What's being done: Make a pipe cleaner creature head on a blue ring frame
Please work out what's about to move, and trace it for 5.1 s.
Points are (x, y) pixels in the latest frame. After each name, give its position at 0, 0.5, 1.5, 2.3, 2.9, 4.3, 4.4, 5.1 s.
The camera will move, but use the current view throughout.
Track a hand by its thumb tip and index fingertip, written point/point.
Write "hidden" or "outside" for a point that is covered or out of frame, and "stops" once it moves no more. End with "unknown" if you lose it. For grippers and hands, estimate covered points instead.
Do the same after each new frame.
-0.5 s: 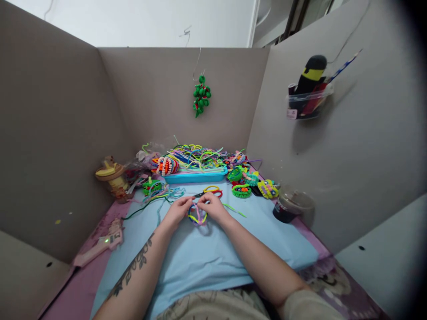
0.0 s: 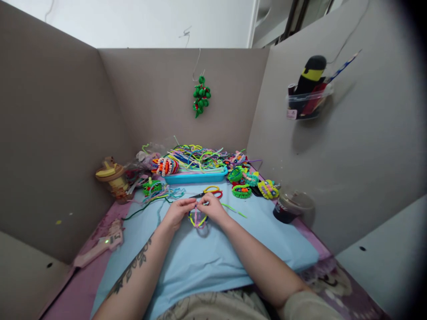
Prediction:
multicolored pipe cleaner ring frame: (198, 216) (197, 216) (197, 216) (191, 200) (193, 200) (196, 197) (200, 206) (199, 214)
left hand: (197, 205)/(196, 201) (196, 203)/(198, 202) (195, 208)/(195, 199) (183, 200)/(181, 192) (183, 198)/(180, 192) (190, 200)/(187, 206) (193, 206)/(189, 211) (195, 207)/(193, 213)
right hand: (198, 205)/(199, 207) (198, 206)/(198, 206) (197, 207)/(198, 208) (199, 200)/(199, 201) (200, 200)/(202, 201) (210, 190)/(210, 189) (210, 189)/(208, 188) (200, 203)/(200, 206)

